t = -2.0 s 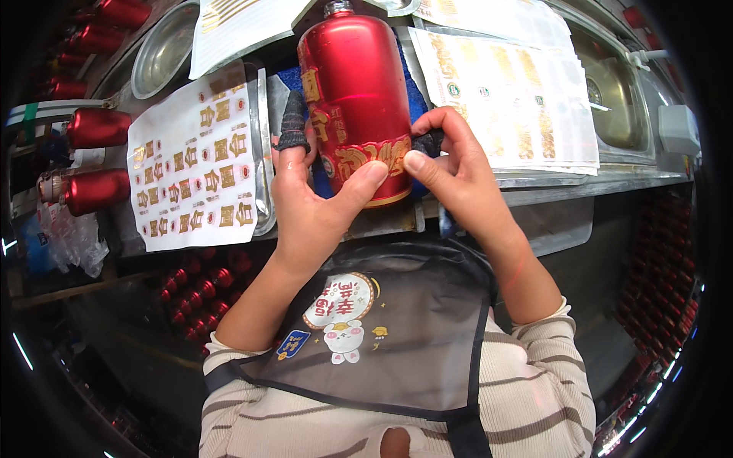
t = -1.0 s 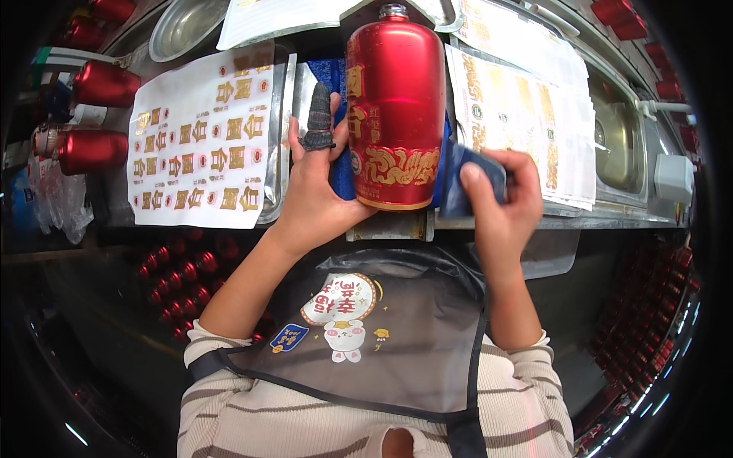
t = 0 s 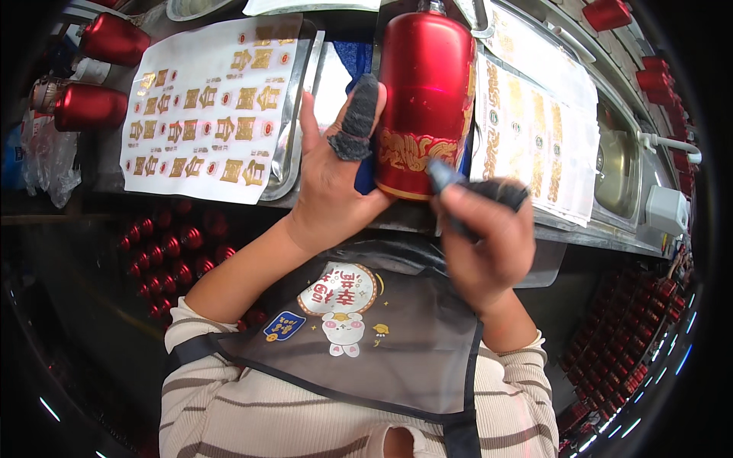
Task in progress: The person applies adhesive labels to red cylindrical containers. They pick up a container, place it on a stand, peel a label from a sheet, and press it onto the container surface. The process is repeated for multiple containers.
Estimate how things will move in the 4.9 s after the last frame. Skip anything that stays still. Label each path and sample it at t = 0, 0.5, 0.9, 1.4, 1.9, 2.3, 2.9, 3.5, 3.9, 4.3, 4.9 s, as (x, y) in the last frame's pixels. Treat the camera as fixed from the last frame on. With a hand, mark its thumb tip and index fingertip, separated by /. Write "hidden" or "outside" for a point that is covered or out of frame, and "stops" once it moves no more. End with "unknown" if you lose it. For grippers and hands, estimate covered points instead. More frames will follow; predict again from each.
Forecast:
red bottle with gold dragon decals: (424, 103) (428, 102) (431, 100) (425, 103) (420, 102) (431, 104) (390, 146) (232, 441) (312, 398) (315, 383) hidden
blue squeegee card: (450, 183) (424, 200) (453, 195) (474, 178) (469, 183) (521, 173) hidden hidden hidden hidden hidden
left hand: (402, 184)/(390, 100) (421, 192)/(412, 97) (428, 190)/(445, 115) (427, 204)/(413, 100) (413, 204)/(375, 84) outside/(409, 8) (334, 37)/(330, 30) (224, 450)/outside (306, 411)/(313, 414) (309, 388)/(318, 392) (226, 392)/(232, 393)
right hand: (443, 213)/(452, 202) (451, 210)/(448, 190) (450, 212)/(469, 194) (474, 163)/(481, 158) (480, 160)/(486, 156) (538, 157)/(533, 142) (419, 244)/(461, 127) (248, 239)/(178, 212) (242, 182)/(186, 172) (263, 157)/(208, 144) (326, 237)/(285, 170)

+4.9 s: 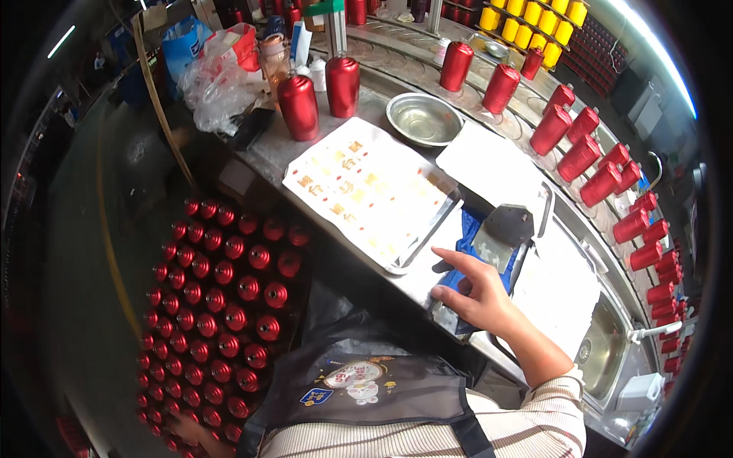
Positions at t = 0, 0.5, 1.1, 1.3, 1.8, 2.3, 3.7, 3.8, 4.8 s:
red metallic bottle: (298, 108) (286, 111) (482, 241) (496, 260) (489, 264) (489, 265) (499, 251) stops
blue squeegee card: hidden hidden hidden hidden hidden hidden (571, 234) (575, 240) (493, 343)
left hand: (164, 399)/(166, 405) (292, 97)/(256, 91) (454, 172)/(470, 172) (474, 206)/(478, 204) (519, 252)/(491, 233) (514, 256)/(488, 234) (566, 185)/(572, 179) (566, 186)/(572, 179) (466, 285)/(472, 256)
right hand: (437, 292)/(434, 249) (502, 269)/(505, 242) (459, 311)/(467, 244) (462, 318)/(507, 256) (462, 313)/(506, 271) (462, 319)/(502, 275) (558, 202)/(552, 185) (563, 207)/(557, 196) (492, 305)/(494, 310)

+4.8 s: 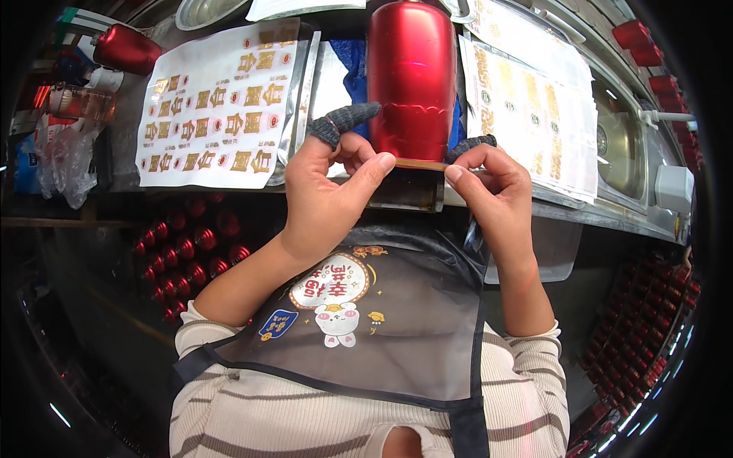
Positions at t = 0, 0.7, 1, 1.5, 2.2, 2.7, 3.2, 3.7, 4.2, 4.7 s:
blue squeegee card: (473, 234) (474, 237) (472, 234) (454, 232) (466, 234) (475, 234) stops
thin gold strip label: (420, 165) (422, 168) (418, 165) (403, 165) (424, 166) (419, 165) (410, 164) (416, 165) (408, 167) (415, 164)
left hand: (387, 160)/(372, 111) (396, 155)/(369, 94) (390, 169)/(363, 106) (377, 201)/(357, 182) (410, 169)/(429, 122) (384, 193)/(392, 165) (394, 181)/(390, 120) (382, 187)/(395, 163) (384, 182)/(375, 126) (388, 190)/(397, 164)
right hand: (450, 170)/(457, 177) (453, 172)/(458, 180) (452, 168)/(457, 177) (430, 165)/(451, 176) (446, 171)/(451, 174) (453, 172)/(457, 176) stops

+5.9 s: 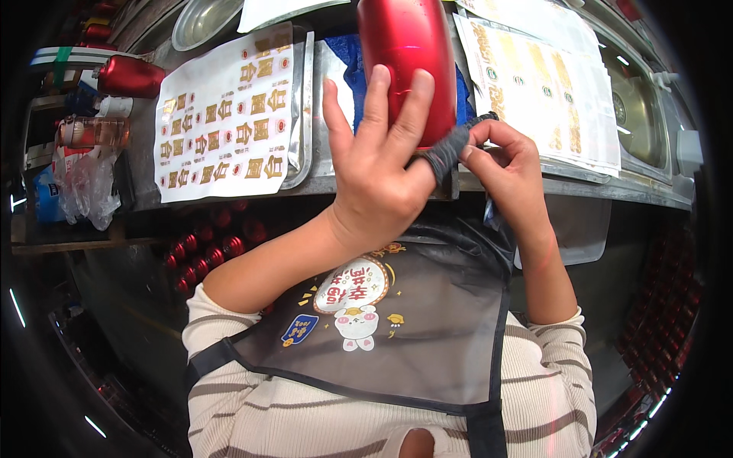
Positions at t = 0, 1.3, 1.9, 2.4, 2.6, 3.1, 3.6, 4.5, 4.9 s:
red metallic bottle: (407, 69) (398, 75) (398, 74) (395, 75) (396, 74) (395, 74) (396, 74) (388, 68) (383, 72)
blue squeegee card: (491, 212) (479, 218) hidden hidden hidden (438, 212) (445, 214) (455, 208) hidden
thin gold strip label: (424, 150) (417, 154) (426, 154) (421, 156) (424, 154) (427, 155) (407, 157) (410, 145) (385, 150)
left hand: (424, 163)/(440, 130) (418, 162)/(404, 100) (378, 151)/(360, 106) (382, 153)/(360, 107) (387, 155)/(361, 106) (396, 158)/(364, 110) (379, 198)/(362, 156) (409, 174)/(407, 155) (387, 158)/(371, 102)
right hand: (460, 149)/(462, 152) (458, 153)/(456, 150) (399, 149)/(455, 100) (395, 149)/(451, 97) (400, 152)/(448, 98) (419, 148)/(448, 97) (432, 143)/(447, 100) (456, 145)/(450, 107) (422, 194)/(418, 166)

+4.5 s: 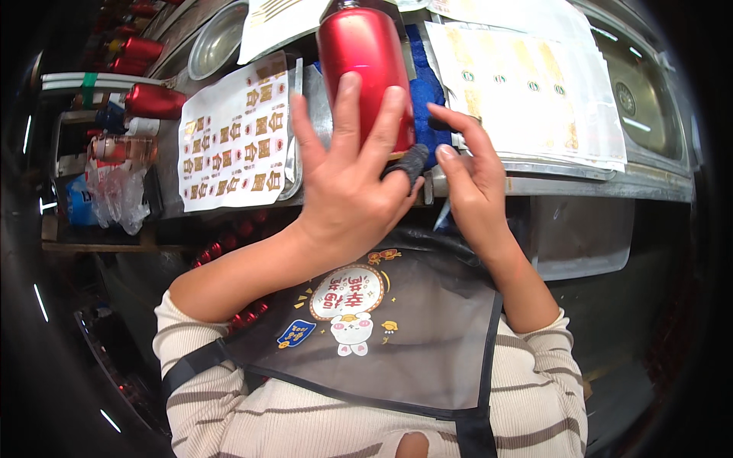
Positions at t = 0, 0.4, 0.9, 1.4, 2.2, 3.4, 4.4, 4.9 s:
red metallic bottle: (366, 82) (364, 87) (375, 83) (386, 83) stops
blue squeegee card: (443, 215) hidden hidden hidden (497, 26) (440, 62) (465, 153) (457, 151)
thin gold strip label: (395, 155) (372, 161) (380, 162) (399, 166) (392, 178) (397, 169) stops
square gold character label: hidden hidden hidden hidden (475, 2) (381, 69) (389, 71) (388, 68)
left hand: (396, 183)/(391, 165) (377, 168)/(353, 117) (392, 158)/(364, 100) (402, 177)/(357, 99) (419, 177)/(358, 81) (393, 105)/(343, 65) (364, 90)/(355, 93) (368, 85)/(352, 91)
right hand: (442, 151)/(433, 114) (410, 202)/(401, 175) (431, 195)/(400, 177) (424, 218)/(407, 200) outside (358, 24)/(341, 26) (407, 75)/(431, 48) (397, 78)/(429, 46)

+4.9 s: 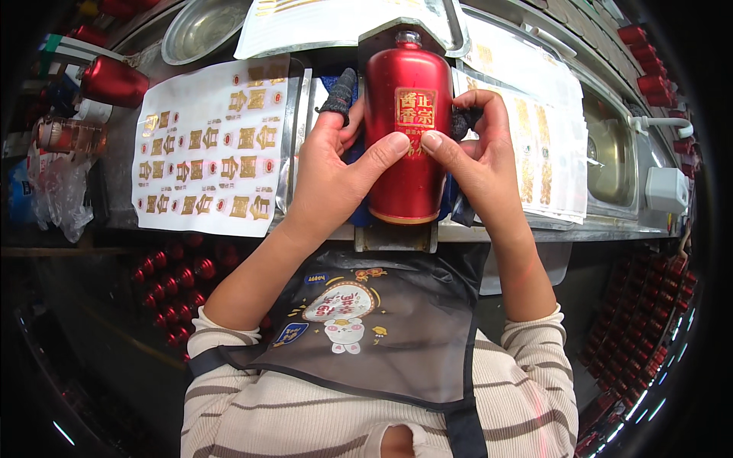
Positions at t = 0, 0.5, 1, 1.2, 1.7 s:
blue squeegee card: (462, 210) (463, 208) (503, 145) (480, 129) hidden
left hand: (399, 135)/(370, 127) (400, 140)/(367, 132) (411, 154)/(380, 109) (409, 156)/(377, 114) (358, 136)/(375, 114)
right hand: (426, 134)/(453, 103) (426, 133)/(456, 103) (503, 95)/(493, 95) (479, 125)/(493, 87) (406, 199)/(397, 194)

